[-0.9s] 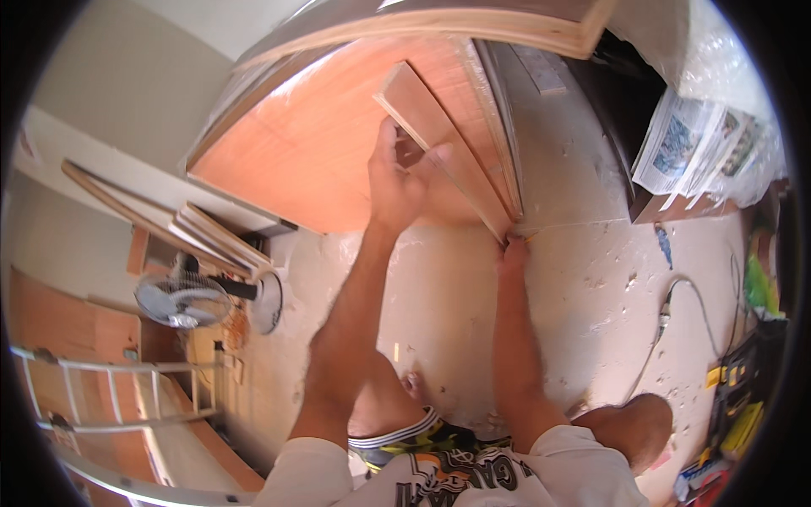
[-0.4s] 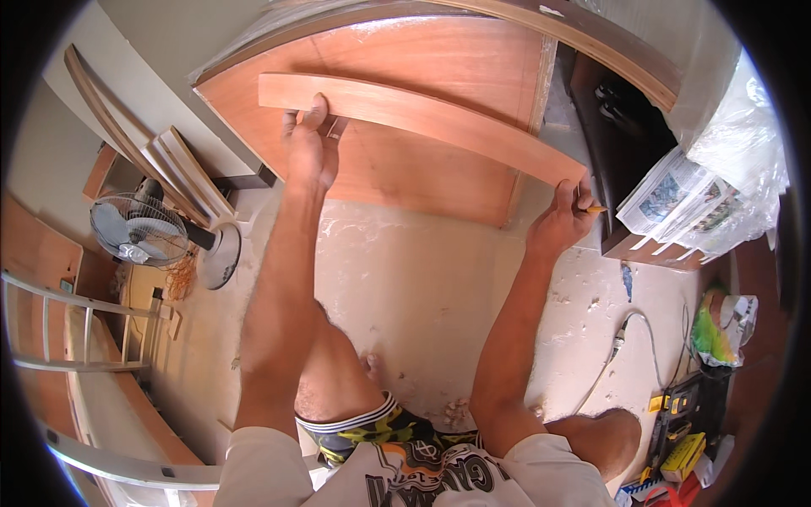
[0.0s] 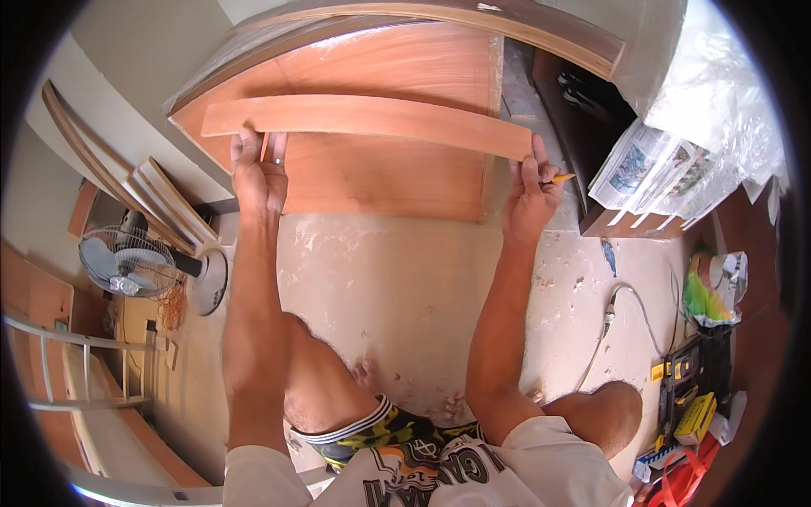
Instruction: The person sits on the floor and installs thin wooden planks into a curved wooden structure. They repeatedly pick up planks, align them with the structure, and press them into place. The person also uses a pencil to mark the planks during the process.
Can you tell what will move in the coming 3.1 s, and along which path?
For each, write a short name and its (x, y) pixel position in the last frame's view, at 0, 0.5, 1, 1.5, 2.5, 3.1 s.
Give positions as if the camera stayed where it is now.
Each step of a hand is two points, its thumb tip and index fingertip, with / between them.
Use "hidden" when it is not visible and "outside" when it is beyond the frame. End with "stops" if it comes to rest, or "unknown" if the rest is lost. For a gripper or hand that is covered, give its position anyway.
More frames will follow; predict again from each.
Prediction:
long plywood plank: (374, 117) (366, 117) (353, 113) (362, 122) (317, 74) (226, 212)
yellow pencil: (560, 179) (566, 176) (566, 178) (569, 171) (552, 52) (367, 302)
left hand: (246, 130)/(248, 120) (235, 123)/(239, 119) (262, 119)/(238, 110) (259, 117)/(247, 127) (258, 85)/(256, 98) (175, 127)/(186, 106)
right hand: (531, 162)/(542, 178) (545, 164)/(549, 176) (553, 162)/(545, 155) (558, 150)/(547, 151) (518, 56)/(541, 66) (268, 306)/(305, 313)

